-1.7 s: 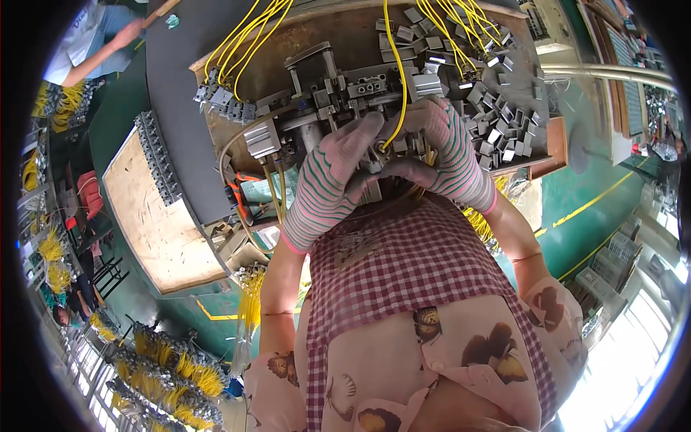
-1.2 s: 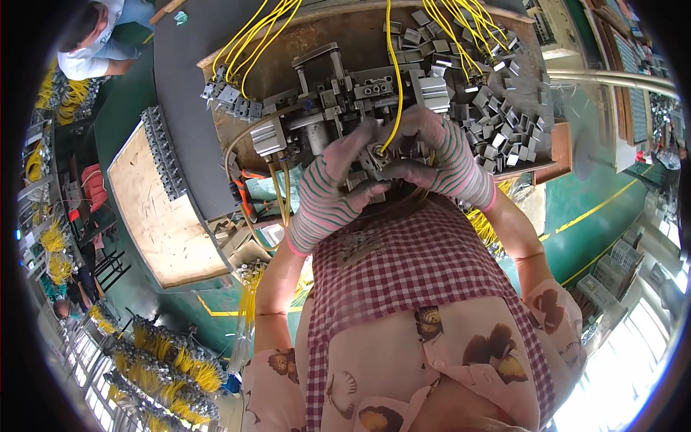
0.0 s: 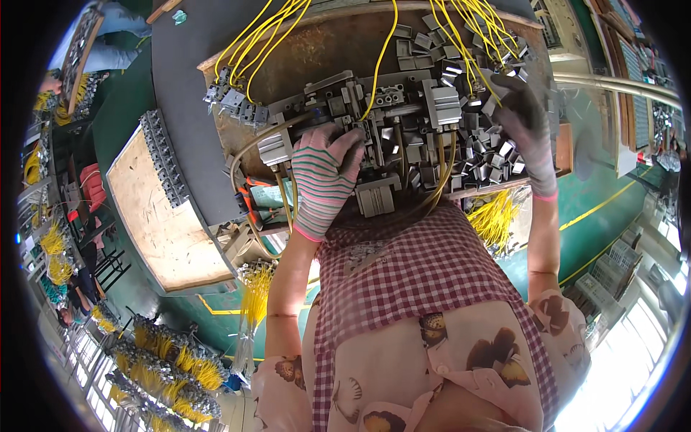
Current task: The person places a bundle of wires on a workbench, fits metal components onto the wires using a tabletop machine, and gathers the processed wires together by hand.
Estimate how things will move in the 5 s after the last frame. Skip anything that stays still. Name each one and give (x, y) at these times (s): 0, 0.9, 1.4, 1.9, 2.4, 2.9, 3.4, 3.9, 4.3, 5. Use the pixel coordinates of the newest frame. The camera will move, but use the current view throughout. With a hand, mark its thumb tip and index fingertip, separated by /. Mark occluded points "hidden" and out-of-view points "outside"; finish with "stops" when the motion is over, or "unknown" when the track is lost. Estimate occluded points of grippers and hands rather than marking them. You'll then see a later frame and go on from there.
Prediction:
yellow wire with metal end: (475, 65) (488, 53) (502, 62) (395, 86) (349, 65) (348, 58) stops
yellow wire with metal end: hidden hidden hidden hidden hidden (467, 45) (471, 71) (490, 61) (496, 74) (418, 74)
gray switch block: hidden (183, 194) (177, 206) (381, 167) (360, 148) (356, 134) (236, 152) stops
gray switch block: hidden hidden hidden hidden hidden hidden hidden hidden (175, 188) (374, 155)
left hand: (360, 149)/(356, 129) (166, 208)/(161, 213) (181, 226)/(170, 203) (396, 198)/(370, 127) (368, 161)/(353, 134) (357, 151)/(355, 132) (365, 139)/(345, 111) (169, 163)/(159, 161) (170, 192)/(168, 192) (393, 189)/(369, 115)
right hand: (493, 108)/(493, 97) (507, 134)/(501, 124) (489, 168)/(479, 130) (395, 179)/(395, 138) (377, 167)/(361, 119) (471, 80)/(480, 60) (491, 161)/(478, 133) (518, 143)/(510, 136) (525, 146)/(505, 123) (386, 158)/(393, 124)

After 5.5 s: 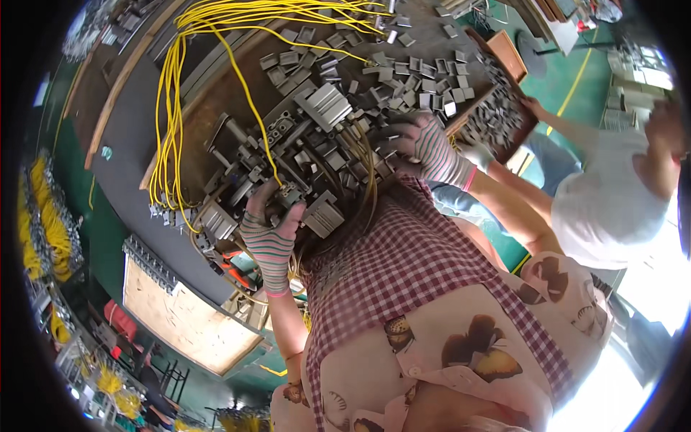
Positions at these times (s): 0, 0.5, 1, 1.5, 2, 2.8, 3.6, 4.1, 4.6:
pile of metal brackets: (416, 86) (420, 77) (427, 77) (445, 59) (463, 46) (402, 32) (450, 49) (443, 19) (456, 37)
yellow wire with metal end: (250, 103) (250, 96) (241, 98) (219, 107) (205, 103) (237, 104) (240, 96) stops
gray switch block: (288, 197) (290, 190) (283, 185) (266, 189) (254, 195) (280, 190) stops
left hand: (304, 204)/(274, 181) (307, 194)/(278, 174) (295, 192)/(270, 173) (269, 191)/(244, 174) (263, 202)/(245, 179) (298, 196)/(269, 177) stops
right hand: (391, 162)/(376, 146) (384, 147)/(371, 128) (365, 158)/(354, 122) (388, 116)/(382, 86) (431, 70)/(429, 45) (296, 91)/(282, 81) (409, 82)/(403, 61) (449, 46)/(449, 33) (329, 20)/outside

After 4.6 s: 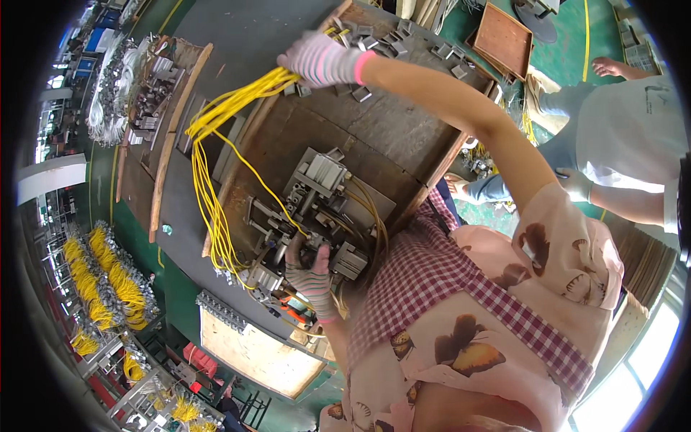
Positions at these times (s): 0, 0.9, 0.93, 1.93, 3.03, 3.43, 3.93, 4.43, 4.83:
bundle of yellow wires: (232, 103) (255, 115) stops
pile of metal brackets: (426, 52) (448, 43) (450, 44) (481, 57) hidden hidden hidden hidden hidden
yellow wire with metal end: (259, 180) (259, 192) (261, 191) (247, 199) (262, 206) (267, 189) (262, 186) stops
gray switch block: (312, 243) (310, 247) (311, 246) (299, 250) (309, 249) (303, 237) (304, 228) (308, 229) (300, 236)
left hand: (326, 245)/(299, 234) (326, 247)/(298, 236) (326, 248)/(298, 237) (278, 269)/(291, 252) (314, 254)/(304, 239) (310, 240)/(294, 231) (318, 239)/(305, 234) (317, 239)/(304, 233) (304, 228)/(285, 218)
right hand: (306, 88)/(295, 66) (400, 65)/(389, 49) (408, 62)/(398, 47) (431, 52)/(434, 41) (327, 258)/(285, 233) (329, 245)/(290, 224) (295, 220)/(284, 208) (297, 194)/(286, 185) (365, 137)/(350, 121)

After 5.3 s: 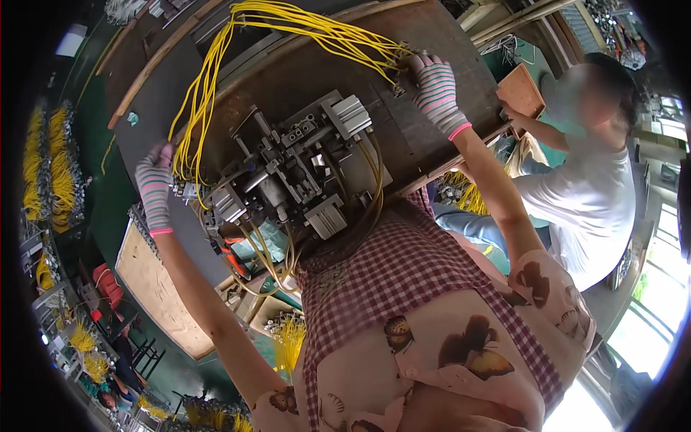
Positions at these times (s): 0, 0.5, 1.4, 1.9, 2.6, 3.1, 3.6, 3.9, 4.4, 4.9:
yellow wire with metal end: hidden hidden hidden hidden hidden hidden (357, 82) (351, 51) (299, 85) (281, 109)
gray switch block: hidden hidden hidden hidden hidden (155, 273) (172, 253) (171, 269) (304, 169) (322, 179)
left hand: (168, 136)/(164, 132) (302, 123)/(302, 106) (353, 64)/(351, 57) (315, 85)/(335, 84) (335, 49)/(341, 44) (187, 236)/(182, 219) (179, 251)/(169, 269) (179, 263)/(169, 269) (328, 193)/(277, 142) (341, 191)/(309, 159)
right hand: (412, 75)/(416, 62) (416, 69)/(412, 59) (402, 88)/(400, 77) (380, 164)/(379, 141) (432, 56)/(414, 66) (442, 87)/(435, 77) (388, 110)/(373, 114) (371, 119)/(361, 102) (334, 166)/(317, 135) (344, 193)/(310, 152)

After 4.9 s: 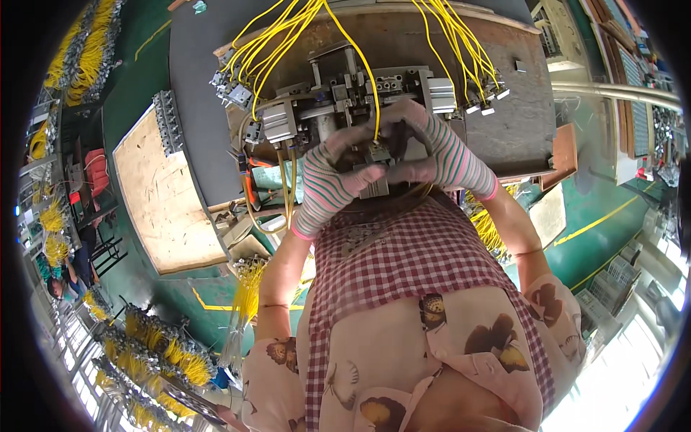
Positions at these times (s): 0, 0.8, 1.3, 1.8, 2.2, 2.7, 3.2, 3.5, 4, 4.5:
yellow wire with metal end: (366, 67) (334, 53) (334, 53) (250, 43) (208, 33) stops
yellow wire with metal end: hidden hidden (473, 86) (468, 73) (444, 60) (410, 57) (380, 67) (380, 68) (356, 46) (358, 43)
gray switch block: (377, 154) (358, 114) (360, 115) (218, 84) (203, 81) stops
gray switch block: hidden hidden hidden (168, 146) (181, 156) (350, 133) (380, 146) (374, 150) (360, 121) (361, 115)
left hand: (386, 173)/(367, 127) (358, 139)/(356, 119) (344, 106)/(339, 89) (215, 94)/(213, 91) (181, 153)/(170, 159) (360, 167)/(335, 103) (387, 174)/(367, 98) (389, 180)/(367, 116) (364, 139)/(353, 117) (360, 137)/(359, 117)
right hand: (388, 177)/(377, 123) (434, 93)/(438, 68) (481, 152)/(474, 123) (482, 145)/(472, 132) (456, 129)/(456, 116) (407, 156)/(409, 107) (382, 165)/(387, 127) (383, 169)/(381, 123) (376, 137)/(365, 98) (429, 85)/(433, 63)

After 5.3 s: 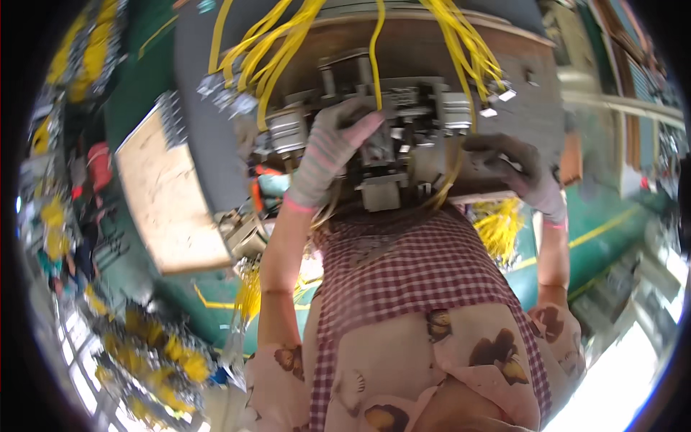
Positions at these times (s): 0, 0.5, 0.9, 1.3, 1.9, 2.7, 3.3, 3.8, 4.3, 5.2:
yellow wire with metal end: (464, 81) (486, 77) (436, 62) (410, 76) (381, 69) (372, 57) (377, 46) hidden hidden hidden
yellow wire with metal end: hidden hidden hidden hidden hidden hidden (478, 97) (486, 42) (390, 86) (388, 77)
gray switch block: (176, 140) (176, 140) (163, 164) (387, 149) (385, 153) (375, 131) (373, 117) hidden hidden hidden
gray switch block: hidden hidden hidden hidden hidden (176, 129) (176, 129) (180, 133) (209, 159) (386, 169)
left hand: (375, 117)/(371, 100) (171, 140)/(167, 147) (167, 158)/(159, 154) (394, 178)/(374, 110) (388, 160)/(378, 132) (375, 145)/(377, 127) (373, 110)/(376, 107) (179, 125)/(173, 135) (202, 172)/(198, 137) (387, 177)/(375, 143)
right hand: (496, 169)/(479, 147) (529, 154)/(508, 137) (434, 159)/(436, 128) (406, 164)/(411, 129) (390, 178)/(386, 119) (495, 80)/(501, 69) (500, 176)/(493, 152) (535, 145)/(531, 128) (413, 197)/(402, 151) (392, 204)/(388, 141)

